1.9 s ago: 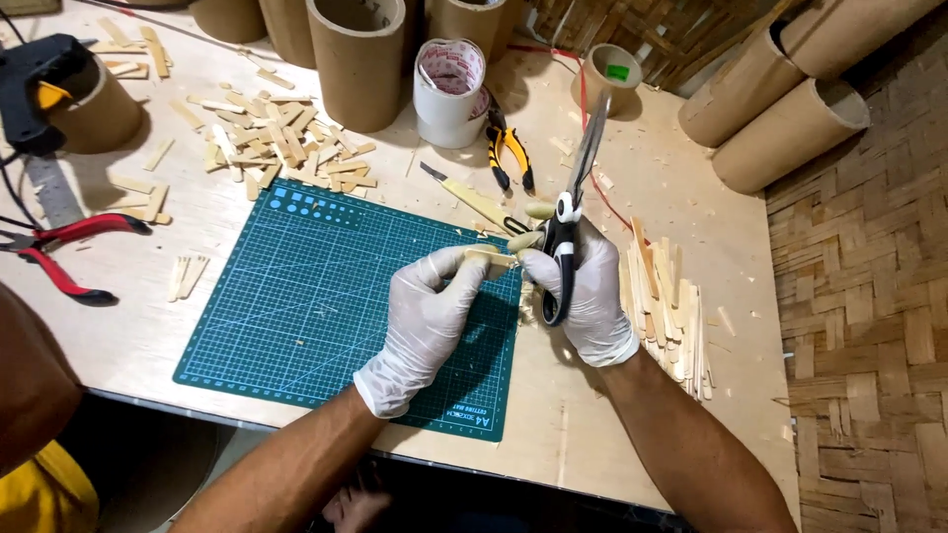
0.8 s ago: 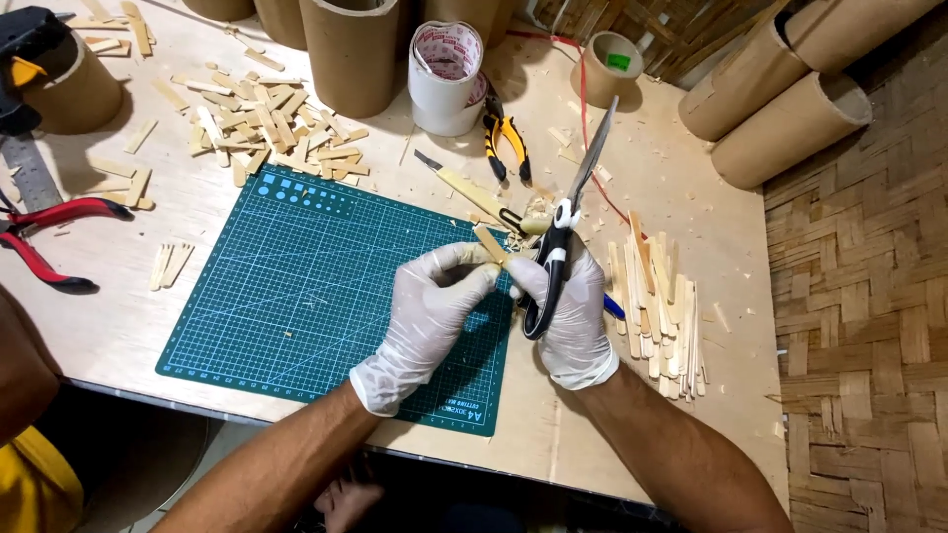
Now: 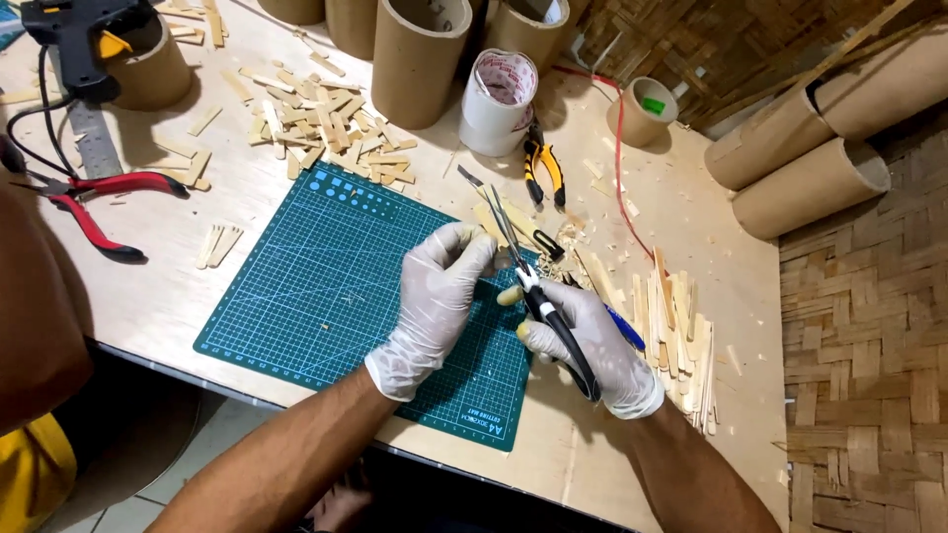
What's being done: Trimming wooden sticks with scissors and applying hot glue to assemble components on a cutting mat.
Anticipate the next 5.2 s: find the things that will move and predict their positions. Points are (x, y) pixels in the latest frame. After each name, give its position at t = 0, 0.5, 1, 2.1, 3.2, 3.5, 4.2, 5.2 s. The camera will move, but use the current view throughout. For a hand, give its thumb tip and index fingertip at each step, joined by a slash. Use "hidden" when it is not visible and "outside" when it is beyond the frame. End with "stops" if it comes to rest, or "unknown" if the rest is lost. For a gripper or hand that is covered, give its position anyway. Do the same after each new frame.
right hand: (512, 332)/(503, 302) (506, 330)/(500, 295) (503, 331)/(501, 302) (495, 334)/(501, 296) (494, 337)/(497, 306) (496, 335)/(500, 305) (491, 332)/(501, 306) (540, 338)/(517, 306)

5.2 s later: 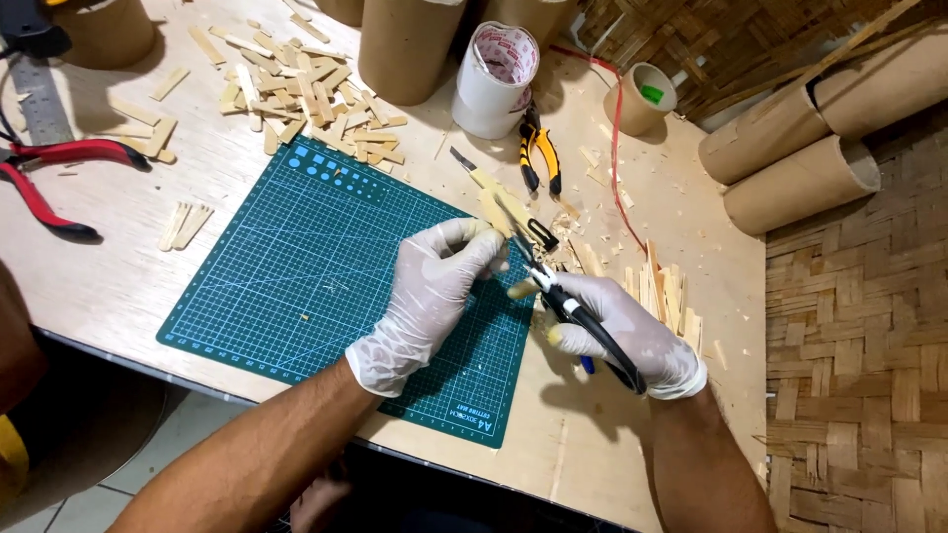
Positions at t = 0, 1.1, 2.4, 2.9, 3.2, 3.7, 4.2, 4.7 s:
black and white scissors: (542, 277) (541, 280) (604, 230) (590, 249) (582, 237) (588, 250) (588, 252) (570, 251)
short wooden stick piece: (495, 216) (496, 239) (494, 225) (520, 254) (529, 257) (523, 267) (530, 275) (534, 272)
left hand: (501, 238)/(505, 245) (521, 254)/(516, 256) (503, 243)/(497, 236) (527, 274)/(524, 264) (531, 273)/(527, 251) (517, 274)/(517, 272) (536, 286)/(531, 279) (529, 275)/(532, 279)
right hand: (537, 335)/(511, 299) (531, 344)/(517, 303) (540, 268)/(568, 226) (527, 271)/(561, 234) (529, 274)/(557, 230) (532, 271)/(568, 227) (531, 270)/(570, 230) (529, 273)/(561, 238)

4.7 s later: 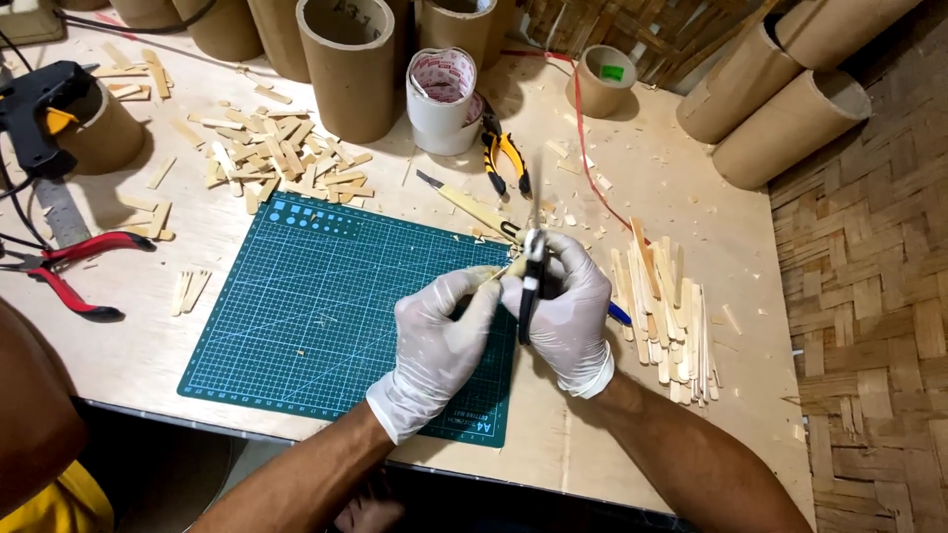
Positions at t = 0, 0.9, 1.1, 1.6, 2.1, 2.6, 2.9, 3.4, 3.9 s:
black and white scissors: (535, 246) (558, 234) (574, 226) (571, 224) (569, 224) (567, 240) (568, 229) (551, 237) (534, 237)
short wooden stick piece: (501, 272) (506, 269) (510, 271) (503, 263) (500, 262) (506, 270) (450, 246) (393, 248) (222, 258)
left hand: (493, 277)/(497, 280) (495, 279)/(491, 264) (495, 281)/(499, 275) (489, 276)/(491, 270) (488, 278)/(487, 267) (493, 286)/(485, 266) (446, 256)/(438, 232) (381, 260)/(383, 225) (208, 262)/(207, 258)

